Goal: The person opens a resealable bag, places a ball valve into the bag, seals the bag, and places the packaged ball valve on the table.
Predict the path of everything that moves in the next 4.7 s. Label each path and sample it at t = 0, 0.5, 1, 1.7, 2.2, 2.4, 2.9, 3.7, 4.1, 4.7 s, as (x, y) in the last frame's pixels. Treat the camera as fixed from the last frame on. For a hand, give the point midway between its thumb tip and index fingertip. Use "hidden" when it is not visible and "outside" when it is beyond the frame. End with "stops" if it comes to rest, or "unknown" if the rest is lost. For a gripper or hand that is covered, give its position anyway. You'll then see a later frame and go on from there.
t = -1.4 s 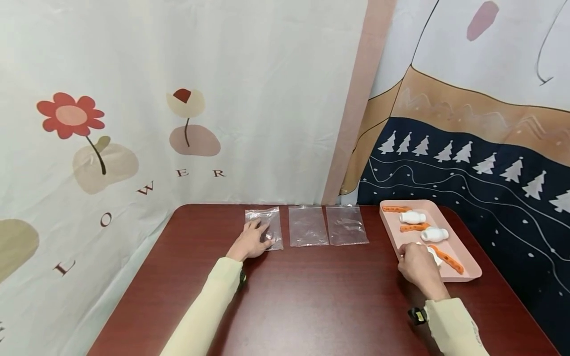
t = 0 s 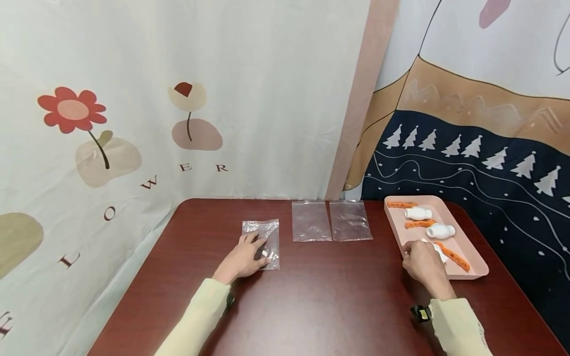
clear resealable plastic bag: (262, 244) (260, 248) (258, 248) (259, 249) (261, 249) (262, 248) (263, 247) (278, 244) (285, 242) (300, 246)
left hand: (259, 249) (254, 248) (244, 229) (238, 232) (237, 230) (237, 229) (239, 223) (255, 215) (263, 215) (279, 218)
right hand: (400, 255) (400, 256) (400, 255) (400, 256) (400, 256) (399, 255) (400, 257) (400, 256) (402, 255) (389, 240)

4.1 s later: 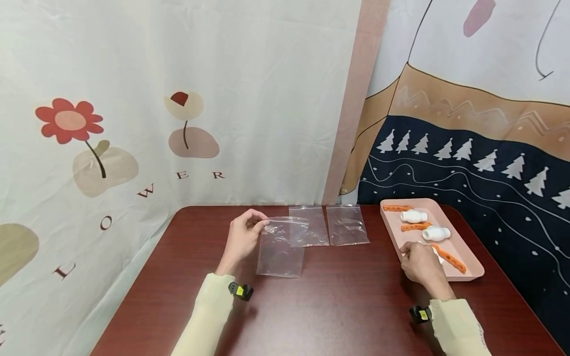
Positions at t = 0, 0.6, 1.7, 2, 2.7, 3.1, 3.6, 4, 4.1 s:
clear resealable plastic bag: (282, 247) (296, 251) (323, 262) (326, 268) (323, 266) (326, 258) (335, 257) stops
left hand: (260, 220) (275, 223) (310, 234) (313, 237) (311, 235) (308, 229) (319, 240) (324, 243) (323, 243)
right hand: (398, 257) (385, 243) (329, 233) (327, 244) (329, 245) (332, 240) (330, 235) (324, 240) (323, 240)

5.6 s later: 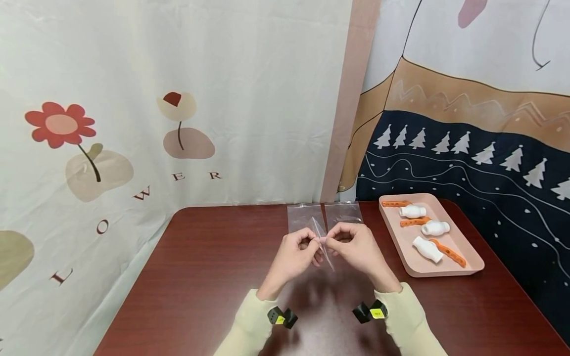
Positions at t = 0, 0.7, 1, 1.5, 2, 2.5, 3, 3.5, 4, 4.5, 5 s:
clear resealable plastic bag: (323, 249) (322, 250) (317, 251) (319, 252) (319, 251) (317, 251) (318, 251) (314, 255) (313, 253) stops
left hand: (313, 245) (303, 248) (298, 249) (286, 251) (292, 242) (302, 237) (302, 235) (303, 236) (299, 235) stops
right hand: (317, 242) (323, 244) (329, 244) (338, 244) (335, 245) (332, 241) (335, 240) (329, 243) (339, 232) (372, 227) (394, 237)

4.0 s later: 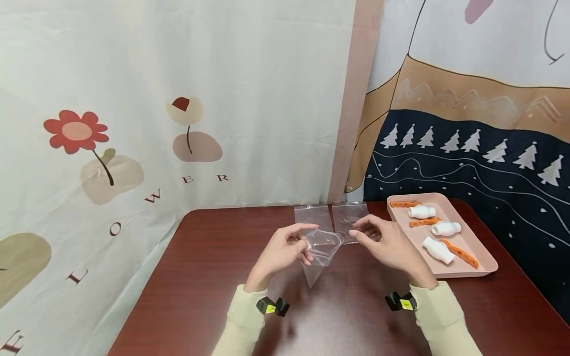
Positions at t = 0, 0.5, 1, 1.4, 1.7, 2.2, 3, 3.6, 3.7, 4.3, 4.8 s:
white ball valve with orange handle: (439, 251) (439, 251) (439, 251) (439, 251) (436, 250) (438, 251) (435, 247) (431, 237) (428, 234) (411, 226) (387, 228)
right hand: (346, 232) (379, 227) (402, 238) (421, 248) (426, 250) (424, 250) (421, 245) (419, 233) (417, 231) (402, 223) (384, 223)

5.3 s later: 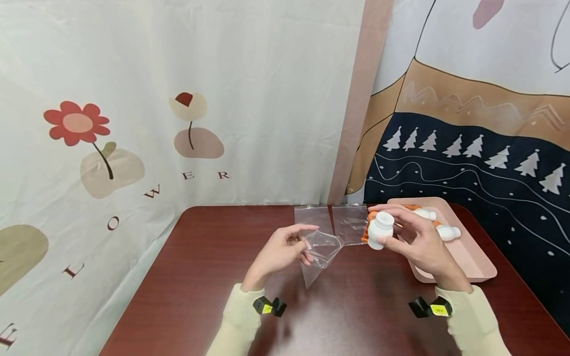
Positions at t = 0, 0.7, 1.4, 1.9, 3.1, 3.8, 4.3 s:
clear resealable plastic bag: (319, 254) (320, 256) (321, 262) (319, 269) (326, 261) (323, 255) (320, 250)
white ball valve with orange handle: (379, 230) (357, 235) (340, 240) (336, 244) (329, 257) (323, 257) (317, 254)
left hand: (306, 238) (308, 237) (312, 239) (314, 241) (315, 235) (310, 229) (301, 226)
right hand: (369, 227) (347, 233) (330, 240) (326, 246) (318, 260) (315, 255) (321, 264)

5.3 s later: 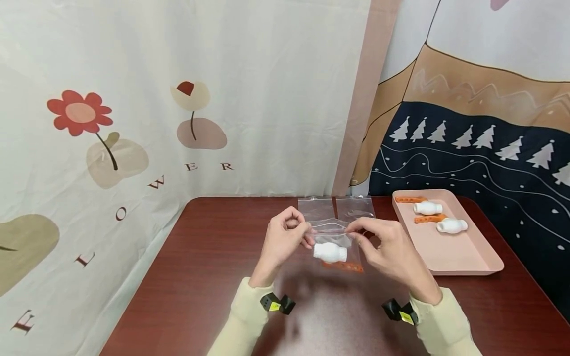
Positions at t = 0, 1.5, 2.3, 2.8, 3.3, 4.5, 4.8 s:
clear resealable plastic bag: (335, 246) (340, 238) (333, 246) (333, 256) (337, 256) stops
white ball valve with orange handle: (330, 253) (334, 245) (327, 253) (332, 257) (337, 259) stops
left hand: (300, 227) (311, 224) (321, 231) (326, 237) (330, 239) stops
right hand: (342, 236) (360, 220) (340, 233) (330, 241) (332, 241) (336, 244) (336, 244)

